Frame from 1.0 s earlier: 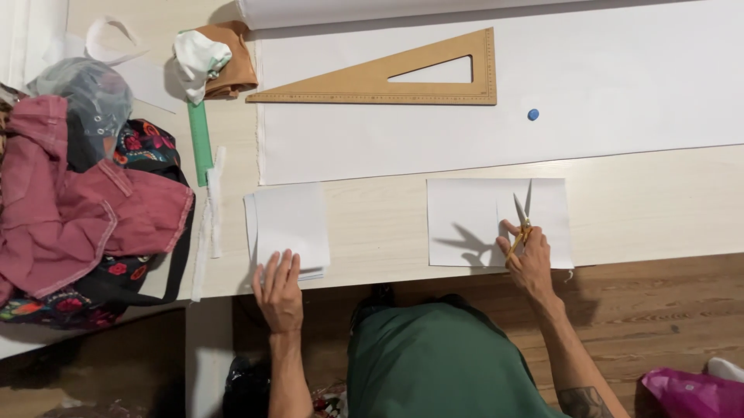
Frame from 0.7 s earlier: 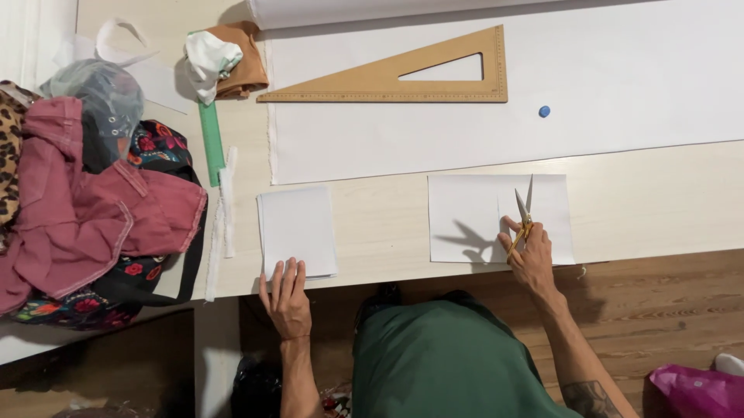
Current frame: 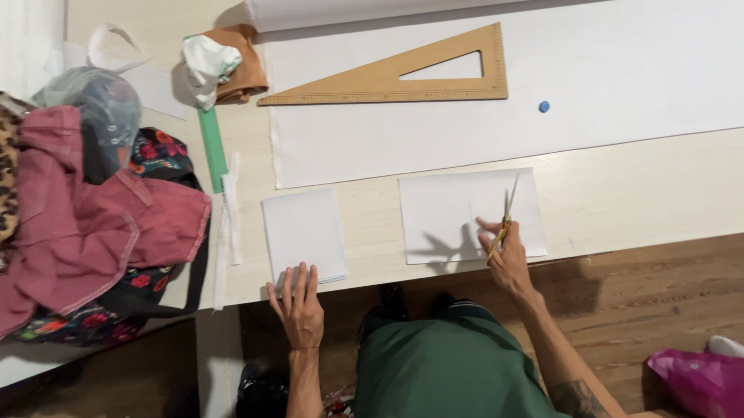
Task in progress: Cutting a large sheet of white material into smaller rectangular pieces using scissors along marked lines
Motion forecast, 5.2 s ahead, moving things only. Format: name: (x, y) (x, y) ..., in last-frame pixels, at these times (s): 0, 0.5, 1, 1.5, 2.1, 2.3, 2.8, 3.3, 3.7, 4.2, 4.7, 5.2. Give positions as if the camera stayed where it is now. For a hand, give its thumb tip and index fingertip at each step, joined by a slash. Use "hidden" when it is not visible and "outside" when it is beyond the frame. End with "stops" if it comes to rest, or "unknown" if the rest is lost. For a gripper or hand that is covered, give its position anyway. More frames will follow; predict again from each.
gold-handled scissors: (506, 223) (489, 298) (488, 303) (480, 297) (479, 297) (480, 295) (480, 288) (480, 284) (478, 281) (479, 274) (480, 266) (481, 265)
left hand: (305, 284)/(313, 268) (456, 264)/(457, 257) (472, 255)/(470, 255) (474, 259)/(473, 256) (478, 254)/(475, 254) (478, 254)/(475, 254) (475, 257)/(475, 256) (475, 259)/(475, 258) (476, 265)/(475, 261) (475, 274)/(474, 267) (476, 273)/(468, 277) (475, 289)/(471, 277)
right hand: (481, 234)/(488, 229) (492, 312)/(487, 333) (487, 318)/(494, 336) (473, 311)/(477, 329) (473, 310)/(476, 327) (473, 309)/(477, 326) (474, 302)/(478, 320) (473, 297)/(479, 316) (471, 296)/(477, 314) (471, 288)/(478, 305) (472, 276)/(474, 293) (475, 271)/(472, 292)

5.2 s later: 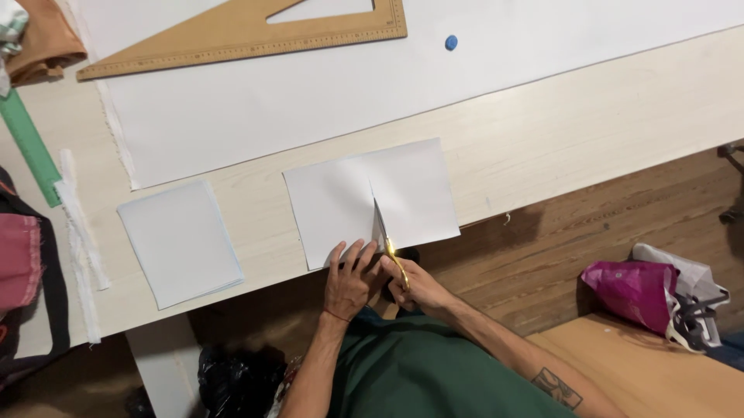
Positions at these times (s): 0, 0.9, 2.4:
gold-handled scissors: (389, 246) (381, 228) (369, 188)
right hand: (381, 255)/(382, 276) (372, 241)/(379, 259) (361, 194)/(370, 213)

